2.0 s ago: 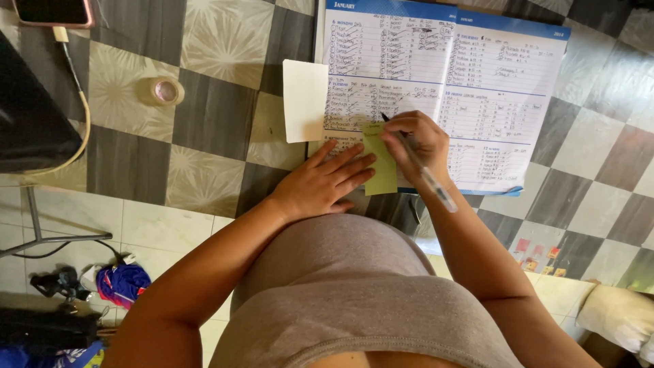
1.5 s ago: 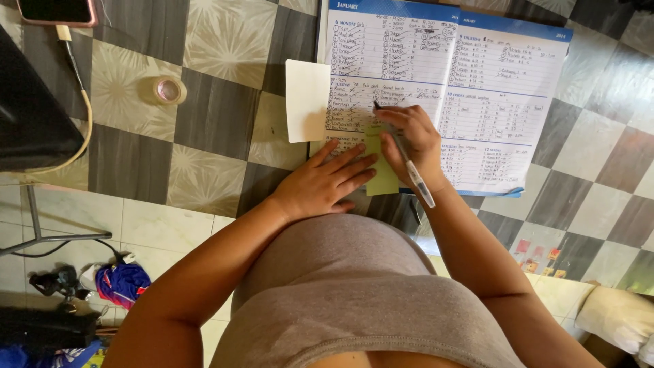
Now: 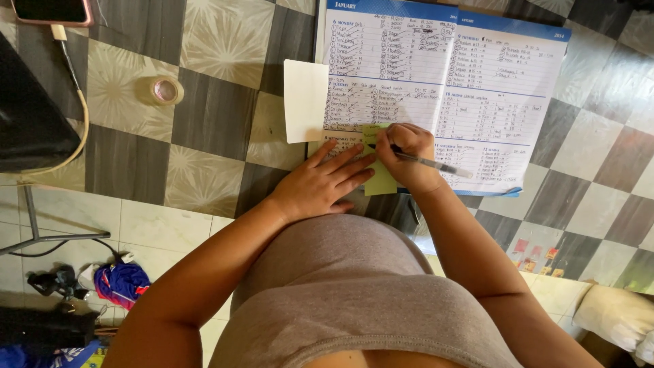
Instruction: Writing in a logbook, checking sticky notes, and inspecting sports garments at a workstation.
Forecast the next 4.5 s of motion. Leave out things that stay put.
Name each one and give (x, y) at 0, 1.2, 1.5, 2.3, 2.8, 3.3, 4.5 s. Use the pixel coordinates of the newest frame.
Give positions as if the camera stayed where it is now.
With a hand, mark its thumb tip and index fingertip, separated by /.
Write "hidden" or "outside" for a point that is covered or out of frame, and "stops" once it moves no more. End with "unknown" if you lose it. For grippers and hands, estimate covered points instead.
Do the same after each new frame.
clear ballpoint pen: (421, 160) (421, 159) (423, 158) hidden hidden hidden (393, 194)
green sticky note with a few written lines: (379, 160) (379, 161) (379, 160) (374, 176) (378, 180) (298, 178) (325, 154)
green list note with white back: (306, 101) (306, 101) (306, 101) (306, 101) (306, 101) (306, 101) (352, 109)
left hand: (354, 206)/(374, 171) (353, 206)/(375, 170) (353, 205)/(375, 170) (354, 195)/(371, 186) (364, 193)/(369, 188) (282, 159)/(282, 142) (311, 132)/(311, 124)
right hand: (380, 133)/(393, 151) (384, 128)/(395, 150) (387, 129)/(394, 149) (519, 359)/(479, 351) unknown

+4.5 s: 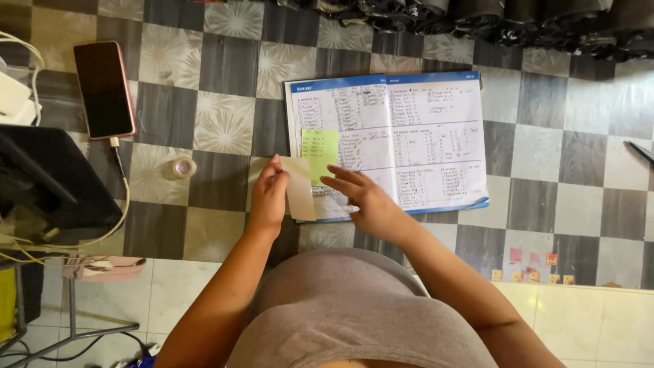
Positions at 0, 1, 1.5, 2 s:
clear ballpoint pen: (355, 209) (360, 174) (438, 164) (384, 154)
green sticky note with a few written lines: (298, 188) (289, 172) (331, 156) (319, 166)
left hand: (285, 173)/(287, 169) (279, 160)/(280, 162) (321, 167)/(329, 166) (283, 181)/(297, 162)
right hand: (359, 206)/(323, 179) (352, 181)/(326, 158) (424, 168)/(420, 152) (392, 166)/(397, 145)

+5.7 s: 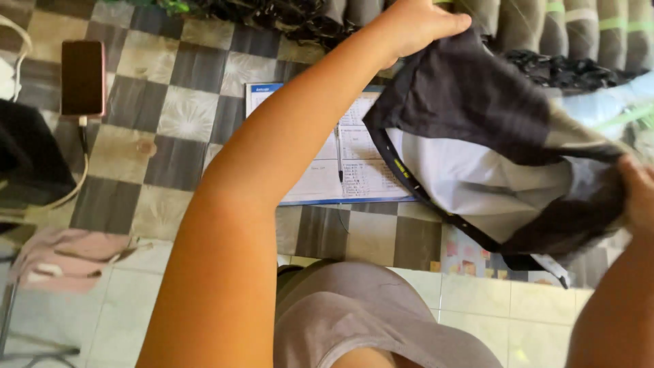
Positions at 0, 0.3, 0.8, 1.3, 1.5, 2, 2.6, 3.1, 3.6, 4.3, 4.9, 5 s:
clear ballpoint pen: (338, 155) (338, 155) (338, 155) (338, 155) (340, 137) (345, 141) (299, 160) (285, 149) (292, 174) (338, 173) (325, 186) (322, 187)
green sticky note with a few written lines: (282, 148) (282, 148) (280, 148) (283, 159) (266, 168) (274, 190) (250, 192) (250, 192) (249, 190) (258, 173) (267, 177) (266, 176)
green list note with white back: (267, 139) (267, 139) (267, 139) (267, 139) (267, 139) (267, 139) (265, 141) (249, 141) (260, 144) (270, 141) stops
black sports jersey with white inside: (496, 153) (462, 161) stops
left hand: (463, 22)/(446, 10) (298, 82)/(303, 68) (288, 154)/(263, 132) (278, 159)/(274, 153) (260, 167)/(257, 163) (275, 180)/(275, 176) (246, 185)/(245, 179) (246, 187)/(244, 182) (244, 184)/(241, 179) (260, 170)/(249, 145) (265, 192)/(273, 176) (265, 191)/(273, 175)
right hand: (607, 155)/(605, 175) (540, 152)/(550, 153) (462, 139)/(454, 134) (350, 160)/(350, 155) (337, 162)/(345, 147) (344, 152)/(351, 151) (280, 142)/(276, 139) (259, 133)/(258, 128) (268, 153)/(266, 152) (307, 137)/(310, 141) (292, 162)/(298, 176) (288, 162)/(295, 176)

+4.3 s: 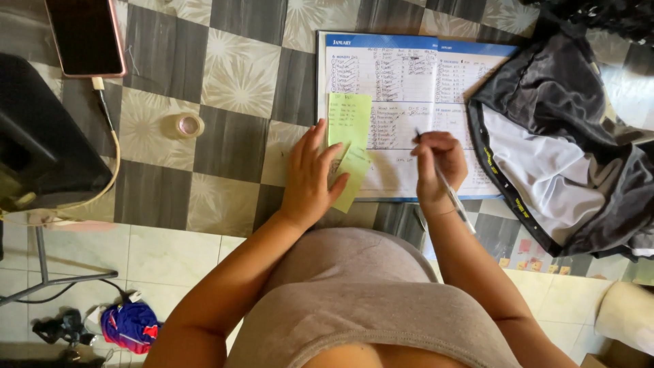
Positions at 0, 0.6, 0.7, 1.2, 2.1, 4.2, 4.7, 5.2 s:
clear ballpoint pen: (446, 182) (411, 182) (407, 182) (411, 181) (442, 135) stops
green sticky note with a few written lines: (349, 179) (354, 179) (353, 179) (356, 179) (444, 196) (494, 232) stops
black sports jersey with white inside: (562, 148) (562, 148) (562, 148) (562, 148) (562, 148) hidden hidden (652, 208)
left hand: (347, 171)/(342, 144) (348, 195)/(363, 179) (349, 194)/(363, 178) (350, 195)/(363, 178) (367, 179)/(381, 169) unknown
right hand: (422, 141)/(420, 142) (379, 154)/(385, 173) (374, 154)/(382, 173) (384, 152)/(389, 173) (512, 159)/(523, 144) unknown

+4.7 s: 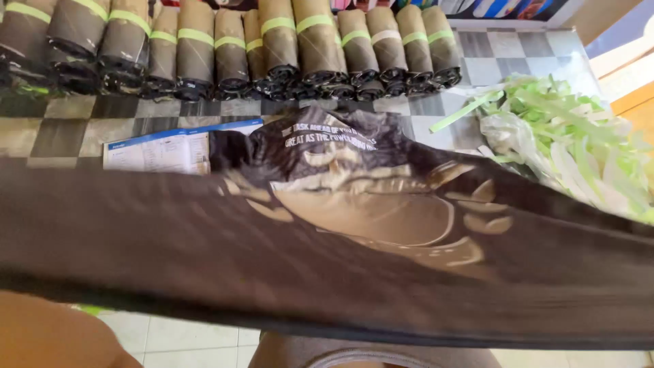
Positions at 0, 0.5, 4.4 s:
black sports jersey with white inside: hidden (359, 187) (389, 110)

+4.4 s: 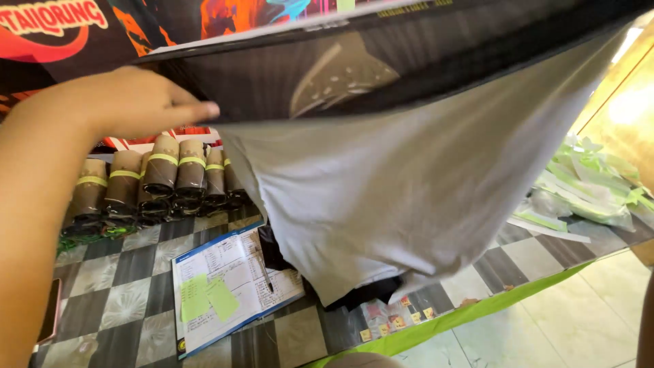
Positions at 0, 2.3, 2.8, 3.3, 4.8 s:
black sports jersey with white inside: (399, 153) hidden (354, 254) (363, 251) (363, 251)

